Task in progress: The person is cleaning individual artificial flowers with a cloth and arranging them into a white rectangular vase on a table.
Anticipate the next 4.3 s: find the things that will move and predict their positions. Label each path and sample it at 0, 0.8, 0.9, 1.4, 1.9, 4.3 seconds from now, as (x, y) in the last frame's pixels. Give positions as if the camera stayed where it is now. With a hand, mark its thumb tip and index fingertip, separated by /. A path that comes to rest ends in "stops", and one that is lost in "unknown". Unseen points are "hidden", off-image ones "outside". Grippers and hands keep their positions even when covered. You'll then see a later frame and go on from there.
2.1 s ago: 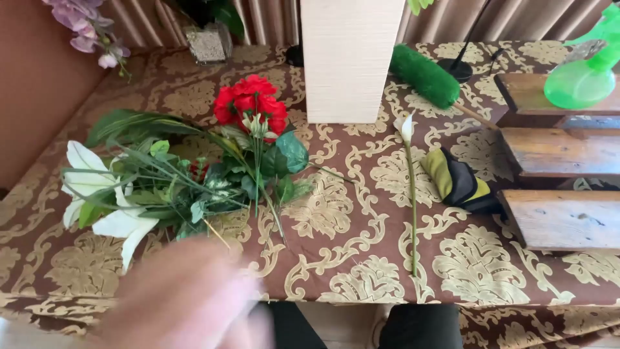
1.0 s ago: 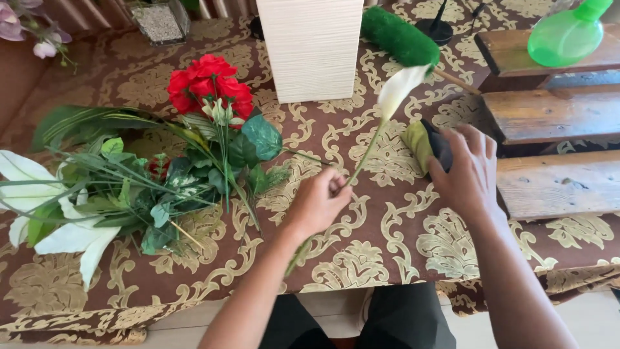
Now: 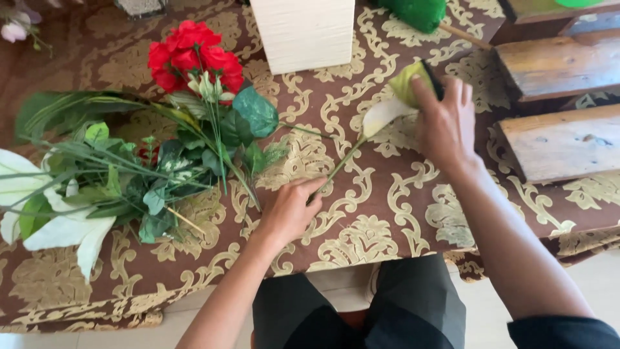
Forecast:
white calla lily: (349, 155) (355, 154) (356, 152) (354, 155) (368, 108) outside
yellow and black cloth: (417, 83) (388, 115) (404, 103) (423, 97) (357, 136) (410, 127)
left hand: (322, 199)/(332, 185) (324, 186)/(334, 175) (324, 188)/(334, 178) (324, 184)/(332, 177) (345, 152)/(356, 153) (279, 82)/(289, 75)
right hand: (422, 113)/(409, 90) (404, 127)/(387, 116) (421, 120)/(405, 106) (433, 118)/(417, 99) (382, 161)/(359, 142) outside

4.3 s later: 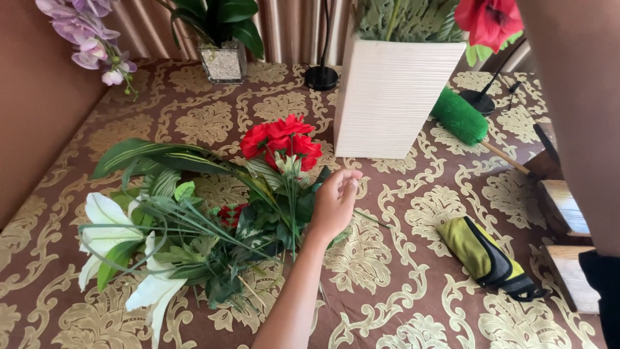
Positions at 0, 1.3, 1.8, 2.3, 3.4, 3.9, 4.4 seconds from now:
white calla lily: (393, 17) (397, 22) (385, 18) (371, 13) hidden hidden (369, 22)
left hand: (355, 181)/(363, 176) (359, 100)/(359, 89) (358, 68)/(356, 38) (357, 72)/(355, 43) (355, 68)/(353, 39) stops
right hand: (438, 7)/(445, 15) (440, 15)/(442, 28) unknown

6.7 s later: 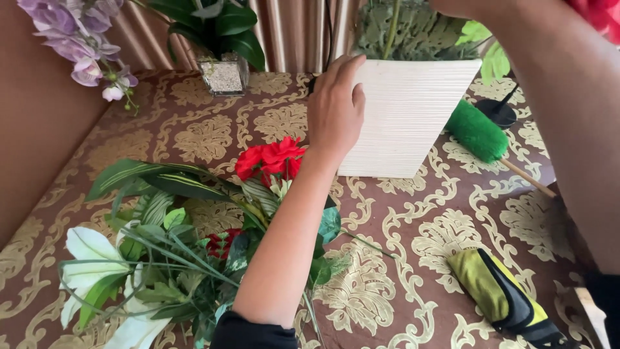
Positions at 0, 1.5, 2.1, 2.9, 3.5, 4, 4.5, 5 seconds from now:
white calla lily: (392, 27) outside outside outside (286, 11) (285, 17) outside (360, 29)
white rectangular vase: (401, 112) (392, 114) (384, 123) stops
left hand: (359, 84)/(362, 55) (359, 92)/(360, 52) outside outside/(337, 10) (311, 10)/(323, 11) (308, 15)/(317, 15) outside (341, 63)/(331, 45)
right hand: outside/(364, 2) (354, 25)/(357, 37) (349, 29)/(361, 38) (341, 31)/(348, 31) (347, 36)/(351, 43) (345, 37)/(349, 48) (355, 43)/(369, 49) (375, 78)/(377, 40)

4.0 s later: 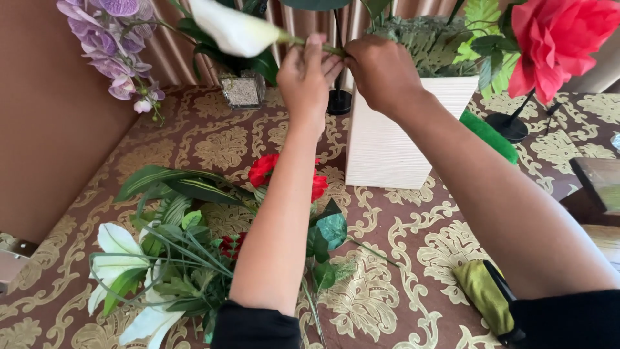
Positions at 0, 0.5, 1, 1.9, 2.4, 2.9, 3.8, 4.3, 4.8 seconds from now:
white calla lily: (295, 40) (335, 9) (361, 50) hidden hidden hidden hidden hidden hidden
red rose bunch: (267, 174) (267, 174) (267, 174) (267, 174) (290, 183) (304, 154) (475, 191) (478, 192) (448, 184)
left hand: (316, 38)/(325, 38) (350, 20)/(349, 11) (344, 80)/(336, 64) (292, 247)/(284, 255) (288, 252)/(281, 248) (301, 256)/(304, 248) (417, 259)/(416, 255) (432, 268)/(431, 265) (422, 269)/(420, 260)
right hand: (350, 56)/(355, 65) (360, 61)/(372, 67) (376, 93)/(377, 60) (451, 283)/(449, 263) (452, 274)/(453, 258) (468, 277)/(478, 254) (476, 275)/(487, 262) (437, 248)/(429, 237) (460, 243)/(455, 248)

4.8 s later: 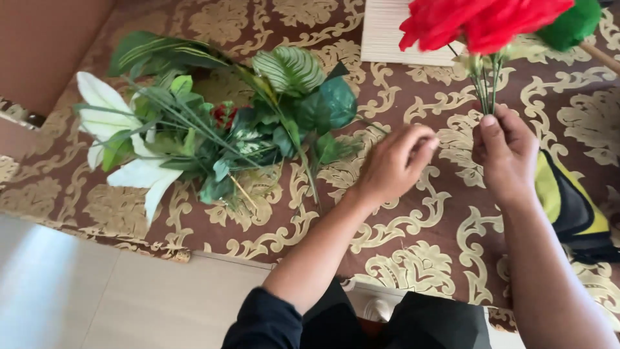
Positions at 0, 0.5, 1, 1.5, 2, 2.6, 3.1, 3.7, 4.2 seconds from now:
yellow and black cloth: (567, 204) (567, 204) (567, 204) (567, 204) (567, 204) (567, 204) (551, 183) (532, 159) outside
red rose bunch: (484, 34) (348, 41) (311, 40) (311, 45) stops
yellow-green bud stem: (269, 97) (268, 105) (234, 80) (259, 73) (306, 66) (505, 134) (472, 159) (478, 163) (551, 144)
long striped dark green leaf: (203, 55) (203, 55) (213, 66) (231, 78) (243, 102) (257, 104) stops
left hand: (431, 145)/(430, 139) (319, 180)/(301, 179) (303, 185)/(294, 180) (335, 167)/(334, 168) (330, 180)/(331, 181) (455, 237)/(452, 256) (416, 206)/(409, 224) (417, 214)/(407, 229) (430, 214)/(430, 222)
right hand: (484, 119)/(477, 127) (395, 101)/(391, 82) (363, 98)/(355, 83) (352, 166)/(340, 158) (351, 194)/(343, 172) (499, 172)/(496, 160) (553, 213)/(554, 174) (529, 185)/(525, 159) (550, 160)/(545, 146)

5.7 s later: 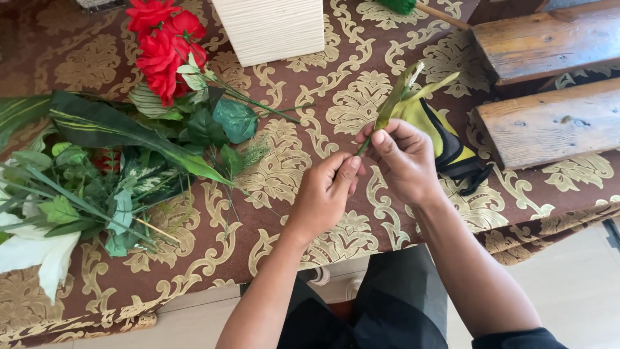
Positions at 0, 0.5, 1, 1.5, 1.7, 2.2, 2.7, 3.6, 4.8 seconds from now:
yellow-green bud stem: (385, 116) (380, 121) (389, 120) (387, 114) (389, 102) (340, 105) (364, 109) (401, 113) (413, 167)
left hand: (355, 156)/(364, 175) (344, 162)/(352, 173) (352, 160)/(362, 172) (358, 161)/(367, 180) (343, 136)/(337, 128) (323, 95)/(316, 70) (340, 84)/(342, 82) (384, 74)/(386, 71) (373, 180)/(370, 178)
right hand: (377, 133)/(369, 133) (451, 109)/(474, 70) (381, 148)/(372, 132) (375, 129)/(364, 136) (378, 123)/(366, 131) (353, 122)/(351, 137) (379, 127)/(380, 150) (416, 134)/(410, 147) (441, 173)/(446, 194)

